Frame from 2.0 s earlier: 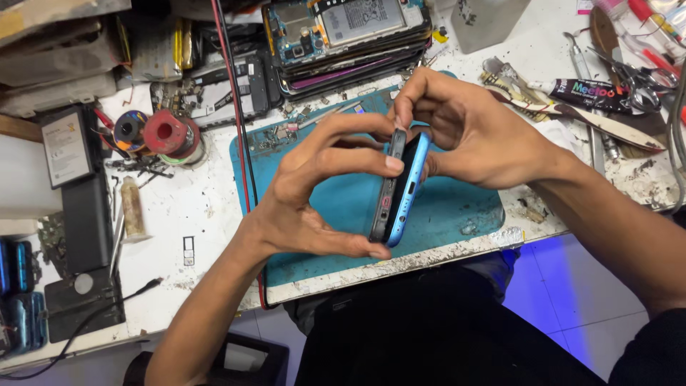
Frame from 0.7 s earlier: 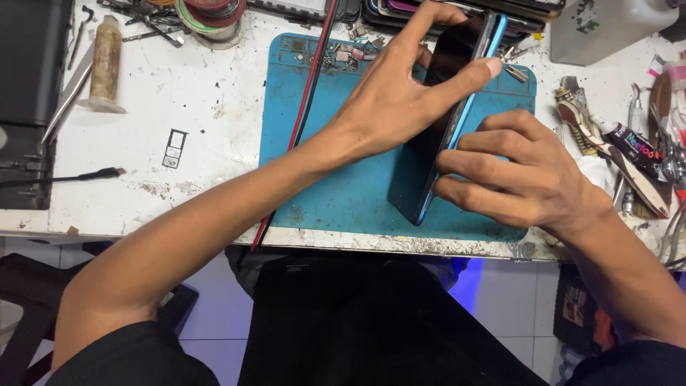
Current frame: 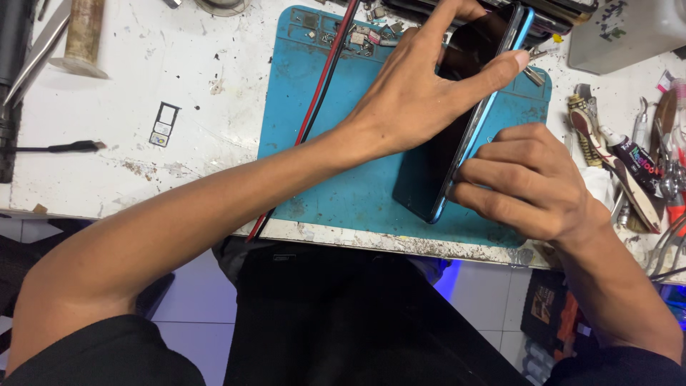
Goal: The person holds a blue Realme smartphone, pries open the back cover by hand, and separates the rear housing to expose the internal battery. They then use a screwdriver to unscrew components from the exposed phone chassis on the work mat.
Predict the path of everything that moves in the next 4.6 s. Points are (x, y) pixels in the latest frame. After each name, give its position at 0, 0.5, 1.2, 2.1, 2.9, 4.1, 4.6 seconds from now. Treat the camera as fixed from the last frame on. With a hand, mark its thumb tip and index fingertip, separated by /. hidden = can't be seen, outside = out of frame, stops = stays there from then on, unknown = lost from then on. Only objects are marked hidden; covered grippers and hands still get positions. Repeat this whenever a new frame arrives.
smartphone chassis with battery: (463, 114) (459, 113) (454, 115) (428, 124) (396, 105) (315, 150) (297, 163)
blue phone back cover: (480, 114) (480, 113) (474, 115) (442, 129) (443, 117) (444, 155) (423, 163)
left hand: (514, 72)/(482, 13) (512, 65)/(477, 8) (499, 66)/(468, 12) (467, 55)/(448, 16) (432, 29)/(421, 9) (182, 74)/outside (157, 123)/outside
right hand: (456, 186)/(462, 182) (453, 189)/(457, 185) (434, 221)/(426, 224) (409, 217)/(439, 180) (437, 212)/(471, 173) (514, 186)/(497, 173) (500, 184)/(508, 151)

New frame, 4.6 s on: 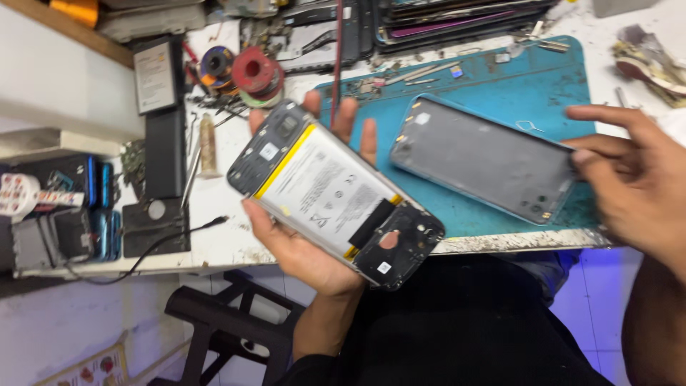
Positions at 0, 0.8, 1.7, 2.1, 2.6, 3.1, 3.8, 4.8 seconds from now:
smartphone chassis with battery: (334, 195) (425, 209) (430, 209) (429, 209) (427, 209) (426, 208) stops
blue phone back cover: (485, 159) (466, 188) (457, 191) stops
left hand: (239, 195)/(254, 110) (363, 178)/(393, 127) (373, 179)/(403, 131) (370, 179)/(401, 131) (367, 177)/(398, 131) (366, 177)/(396, 132) (365, 178)/(393, 130) (361, 176)/(389, 132)
right hand: (583, 155)/(580, 117) (515, 170)/(518, 147) (513, 172)/(519, 162) (511, 171)/(518, 160) (510, 169)/(517, 158) (510, 169)/(515, 157) (507, 169)/(513, 156) (503, 167)/(505, 156)

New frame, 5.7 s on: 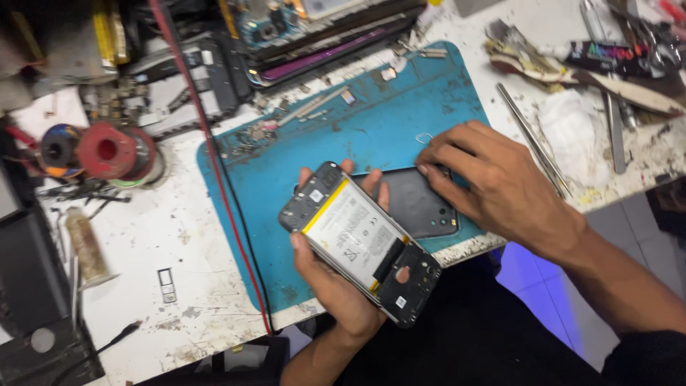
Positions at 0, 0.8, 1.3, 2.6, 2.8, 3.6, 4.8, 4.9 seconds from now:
smartphone chassis with battery: (359, 243) (230, 301) (183, 357) (236, 340) (250, 328) (279, 319) outside outside
blue phone back cover: (384, 206) (375, 206) (378, 199) (395, 198) (400, 208) (400, 174) (378, 196) (378, 196)
SIM card tray: (167, 285) (167, 285) (167, 285) (167, 285) (167, 285) (167, 285) (184, 267) (187, 264)
left hand: (289, 232)/(308, 168) (131, 339)/(136, 257) outside/(85, 331) (140, 374)/(154, 297) (160, 360)/(172, 274) (198, 322)/(217, 245) outside/(137, 358) outside/(137, 358)
right hand: (427, 176)/(425, 163) (444, 254)/(424, 164) (454, 245)/(426, 155) (489, 222)/(441, 136) (491, 224)/(440, 138) (475, 176)/(427, 108) (208, 274)/(149, 263) (209, 272)/(148, 261)

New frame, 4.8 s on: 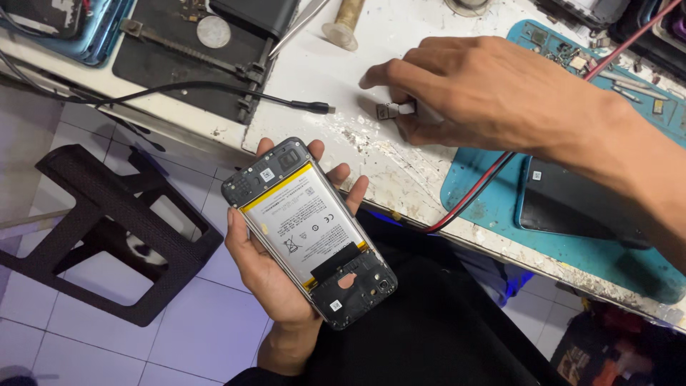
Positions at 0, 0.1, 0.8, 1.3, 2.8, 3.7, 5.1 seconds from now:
smartphone chassis with battery: (309, 233) (310, 234) (376, 220) (492, 239) (231, 254) (401, 210) (640, 297)
blue phone back cover: (584, 207) (584, 207) (584, 207) (584, 207) (429, 122) (404, 125) (404, 125)
SIM card tray: (397, 109) (398, 110) (590, 193) (558, 212) (434, 127) hidden (415, 147)
left hand: (229, 211)/(267, 142) (230, 212)/(267, 143) (296, 185)/(345, 113) (497, 234)/(478, 113) (218, 274)/(65, 164) (417, 260)/(229, 118) (606, 354)/(628, 314)
right hand: (405, 136)/(377, 75) (402, 134)/(376, 73) (582, 206)/(599, 163) (570, 232)/(586, 205) (484, 154)/(433, 56) (513, 278)/(512, 118) (667, 304)/outside

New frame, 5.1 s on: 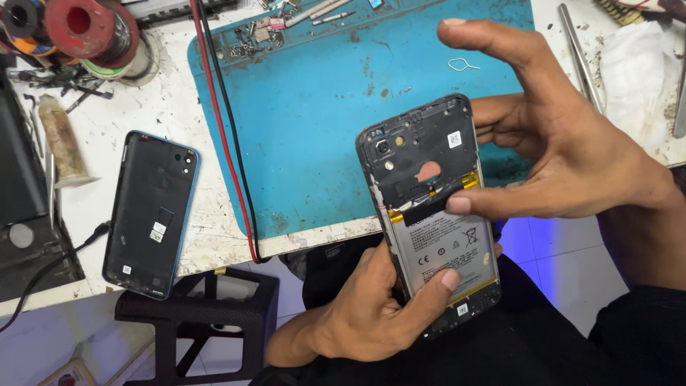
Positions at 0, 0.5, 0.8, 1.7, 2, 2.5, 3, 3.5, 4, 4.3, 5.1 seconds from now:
smartphone chassis with battery: (431, 214) (426, 213) (431, 221) (430, 240) (433, 242) (383, 188) (393, 183) (404, 187) (408, 182) (404, 177) (327, 182)
SIM ejector pin: (462, 65) (462, 65) (462, 65) (462, 65) (462, 65) (462, 65) (462, 65) (462, 65) (462, 65) (462, 65) (451, 23)
left hand: (446, 281)/(457, 225) (443, 274)/(459, 227) (447, 282)/(442, 240) (433, 292)/(455, 227) (436, 290)/(458, 224) (393, 272)/(395, 200) (406, 289)/(404, 199) (422, 292)/(412, 210) (407, 284)/(407, 206) (411, 276)/(407, 196) (315, 202)/(298, 140)
right hand: (462, 205)/(453, 36) (448, 198)/(439, 59) (454, 222)/(433, 99) (439, 188)/(418, 123) (436, 186)/(410, 122) (460, 236)/(460, 145) (472, 235)/(446, 155) (469, 225)/(447, 174) (468, 249)/(458, 181) (462, 240)/(456, 177) (452, 93)/(458, 66)

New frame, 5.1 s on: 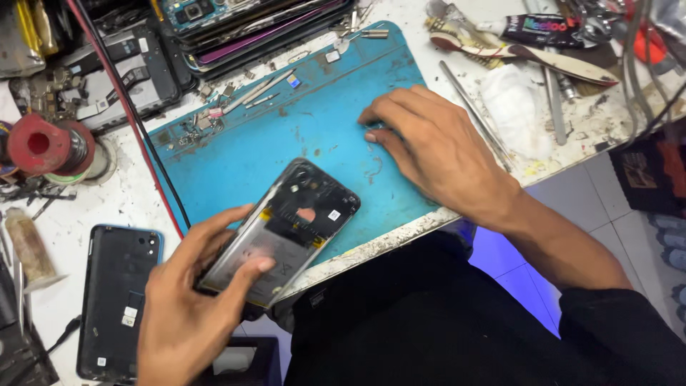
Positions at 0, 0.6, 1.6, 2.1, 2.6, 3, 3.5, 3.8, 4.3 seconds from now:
smartphone chassis with battery: (281, 236) (306, 205) (301, 206) stops
SIM ejector pin: (359, 88) (345, 64) (343, 62) (343, 62) (343, 62) (343, 62) (343, 62) (343, 62) hidden
cream-handled screwdriver: (469, 45) (469, 45) (469, 45) (469, 45) (469, 45) (481, 26) (465, 103) (441, 130) (444, 134)
left hand: (272, 256)/(248, 204) (315, 222)/(295, 157) (326, 252)/(281, 188) (372, 235)/(341, 184) (370, 220)/(333, 176) (366, 225)/(326, 180) (361, 233)/(324, 191) (322, 267)/(287, 238) (310, 294)/(280, 267)
right hand: (371, 141)/(368, 121) (350, 50)/(341, 42) (494, 140)/(499, 124) (492, 86)/(496, 60) (476, 73)/(478, 66) (518, 42)/(514, 48) (466, 152)/(489, 92) (413, 170)/(416, 138) (415, 168)/(521, 66)

